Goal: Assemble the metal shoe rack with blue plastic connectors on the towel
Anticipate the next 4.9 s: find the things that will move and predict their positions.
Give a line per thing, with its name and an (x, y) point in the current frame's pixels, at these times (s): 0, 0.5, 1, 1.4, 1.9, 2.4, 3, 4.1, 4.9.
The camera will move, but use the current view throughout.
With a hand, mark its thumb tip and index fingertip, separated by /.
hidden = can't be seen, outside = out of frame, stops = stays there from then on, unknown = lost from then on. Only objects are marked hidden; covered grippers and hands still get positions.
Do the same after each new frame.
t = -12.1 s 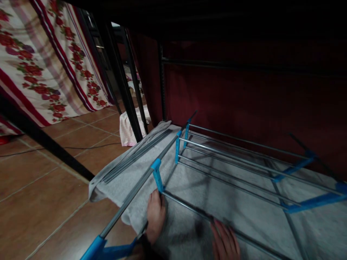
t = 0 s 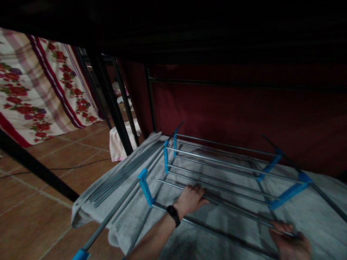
thin silver metal rod: (216, 201) (212, 205) (211, 201) (200, 186) (204, 179) (208, 178) (208, 178) (214, 176) (213, 175)
left hand: (208, 202)/(203, 196) (211, 208)/(199, 202) (212, 206)/(207, 200) (209, 189)/(208, 189) (220, 182)/(224, 180) (228, 181)/(231, 180) (228, 180)/(232, 179) (230, 180)/(233, 179) (232, 180)/(233, 179)
right hand: (297, 235)/(298, 233) (284, 231)/(293, 237) (277, 222)/(282, 229) (271, 202)/(264, 200) (294, 203)/(300, 199) (289, 195)/(288, 187) (289, 196)/(286, 187) (285, 198)/(287, 193) (244, 188)/(235, 181)

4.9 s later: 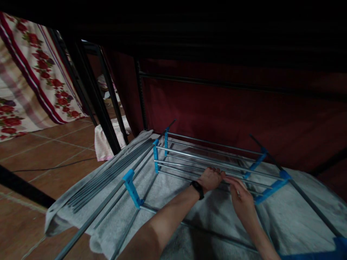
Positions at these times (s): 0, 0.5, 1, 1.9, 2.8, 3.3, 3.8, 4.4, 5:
thin silver metal rod: (203, 174) (204, 173) (201, 171) (200, 168) stops
metal shoe rack frame with blue connectors: (205, 189) (205, 189) (205, 189) (202, 184) stops
left hand: (221, 179)/(221, 177) (222, 177)/(223, 178) (225, 176)/(226, 179) (162, 159)/(160, 151) (155, 154)/(156, 154) (156, 153)/(156, 155) (156, 154)/(155, 155) (156, 154)/(155, 155) (159, 157)/(157, 154)
right hand: (231, 186)/(223, 180) (177, 170)/(170, 165) (160, 162)/(160, 160) (159, 160)/(160, 159) (157, 160)/(159, 160) (156, 158)/(158, 159) (157, 158)/(158, 159) (158, 158)/(159, 158) (160, 158)/(159, 159)

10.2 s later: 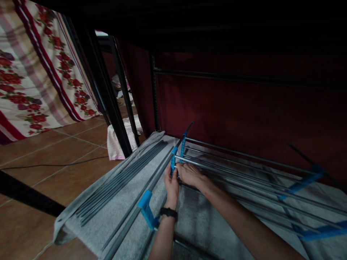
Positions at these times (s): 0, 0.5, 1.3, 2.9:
thin silver metal rod: (224, 183) (227, 184) (229, 183) (238, 187)
metal shoe rack frame with blue connectors: (221, 200) (224, 204) (227, 205) (229, 211)
left hand: (177, 169)/(174, 163) (178, 169)/(174, 164) (175, 159)/(172, 163) (174, 161)/(174, 162)
right hand: (178, 171)/(177, 170) (178, 169)/(178, 168) (187, 171)/(190, 171) (193, 173)/(195, 173)

